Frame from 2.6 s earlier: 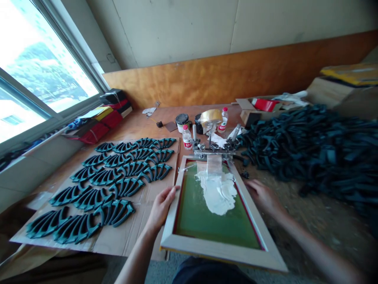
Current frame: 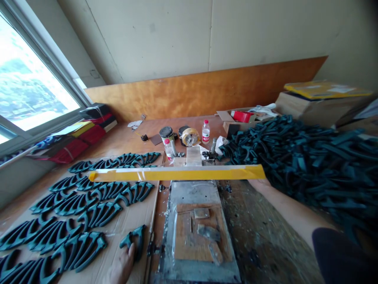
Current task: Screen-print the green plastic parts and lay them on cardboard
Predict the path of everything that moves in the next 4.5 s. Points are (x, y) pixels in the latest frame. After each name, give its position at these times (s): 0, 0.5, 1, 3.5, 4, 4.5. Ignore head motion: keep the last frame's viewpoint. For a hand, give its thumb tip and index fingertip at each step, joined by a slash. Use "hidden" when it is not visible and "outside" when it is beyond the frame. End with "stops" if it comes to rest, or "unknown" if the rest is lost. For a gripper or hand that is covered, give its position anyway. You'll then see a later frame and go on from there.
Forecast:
screen-printing frame with green mesh: (180, 170) (180, 170) (184, 240) (181, 172) (181, 172) (182, 245)
green plastic handle part: hidden (212, 218) hidden hidden hidden (118, 256)
right hand: (245, 174)/(240, 175) (220, 216)/(210, 213) (224, 203)/(219, 198) (282, 196)/(283, 199) (218, 223)/(207, 213) (225, 205)/(220, 200)

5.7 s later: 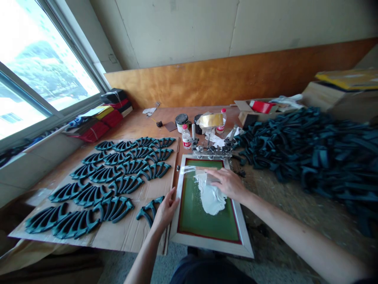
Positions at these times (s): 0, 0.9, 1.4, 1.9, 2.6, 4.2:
screen-printing frame with green mesh: (209, 203) (223, 140) (223, 140) (223, 140) (212, 203) (221, 167)
small squeegee: (213, 177) (215, 137) stops
green plastic handle part: hidden (198, 208) (169, 216) (141, 223) stops
green plastic handle part: hidden hidden hidden (250, 175) hidden (217, 198)
left hand: (179, 198)/(175, 189) (203, 206)/(206, 210) unknown
right hand: (213, 184)/(207, 174) (211, 208)/(211, 208) (265, 162)/(259, 158) (248, 175)/(246, 173) (238, 188)/(232, 187) (231, 176)/(235, 177)

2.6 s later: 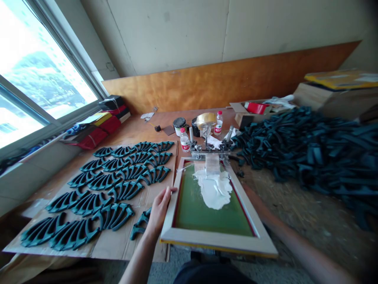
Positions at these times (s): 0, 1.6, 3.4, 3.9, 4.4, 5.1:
screen-printing frame with green mesh: (211, 203) (219, 167) (212, 145) (212, 145) (212, 145) (210, 186)
green plastic handle part: (162, 210) (162, 210) (162, 210) (166, 202) (162, 193) (163, 193)
green plastic handle part: (145, 217) (145, 217) (145, 217) (158, 204) (157, 193) (157, 194)
green plastic handle part: (142, 222) (142, 222) (142, 222) (151, 206) (152, 192) (151, 194)
green plastic handle part: (136, 230) (136, 230) (136, 230) (141, 210) (143, 195) (143, 196)
green plastic handle part: hidden (217, 199) (133, 239) (133, 219) (135, 203) (136, 202)
left hand: (172, 189)/(177, 188) (164, 156)/(173, 159) (150, 229)/(144, 232) (165, 215)/(157, 207) (160, 203)/(154, 194) (164, 172)/(175, 176)
right hand: (237, 188)/(232, 187) (230, 177)/(233, 177) unknown

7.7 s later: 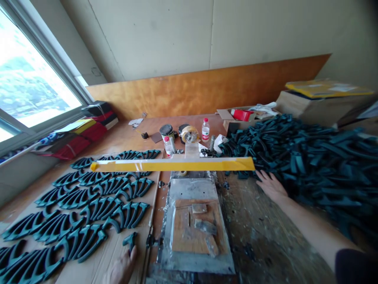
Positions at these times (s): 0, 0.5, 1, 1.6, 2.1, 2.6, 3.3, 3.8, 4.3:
screen-printing frame with green mesh: (176, 165) (176, 165) (179, 234) (184, 223) (185, 225) (185, 177) (197, 162) (197, 162) (185, 224)
small squeegee: (191, 151) (191, 151) (191, 151) (186, 239) (182, 219) (180, 158) stops
green plastic handle part: (131, 241) (117, 256) stops
green plastic handle part: hidden (203, 217) hidden hidden hidden (199, 217) (155, 240) (111, 263) (111, 263)
green plastic handle part: hidden (245, 198) (245, 198) (245, 198) (245, 198) (245, 198) (219, 211) (197, 221) hidden
left hand: (130, 266)/(137, 250) (125, 188)/(136, 188) (136, 214)/(147, 211) (155, 230)/(155, 217) (154, 229)/(154, 216) (121, 175)/(139, 172) unknown
right hand: (264, 184)/(257, 184) (211, 212)/(202, 205) unknown

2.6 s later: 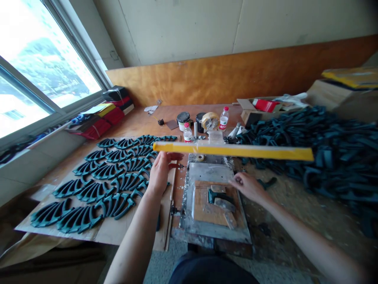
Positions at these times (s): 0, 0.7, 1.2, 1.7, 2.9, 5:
screen-printing frame with green mesh: (227, 152) (236, 141) (236, 141) (214, 196) (211, 200) (222, 145)
small squeegee: (216, 138) (216, 138) (216, 138) (216, 138) (217, 175) (216, 131)
green plastic handle part: (219, 196) (181, 208) (150, 218) stops
green plastic handle part: (267, 184) (241, 191) (222, 197) hidden hidden hidden

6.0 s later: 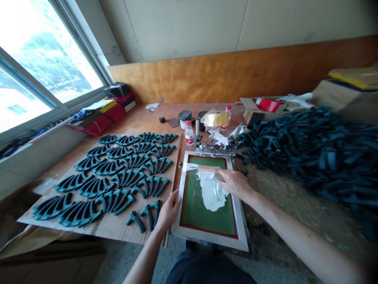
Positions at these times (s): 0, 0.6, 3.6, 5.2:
screen-printing frame with green mesh: (209, 197) (209, 196) (216, 191) (230, 151)
small squeegee: (219, 176) (221, 196) (219, 156) (219, 156)
left hand: (180, 198)/(179, 190) (181, 199)/(180, 191) (168, 174)/(178, 177) (165, 144)/(177, 149)
right hand: (218, 179)/(219, 176) (222, 200)/(220, 204) (244, 182)/(238, 176) (233, 184)/(236, 186)

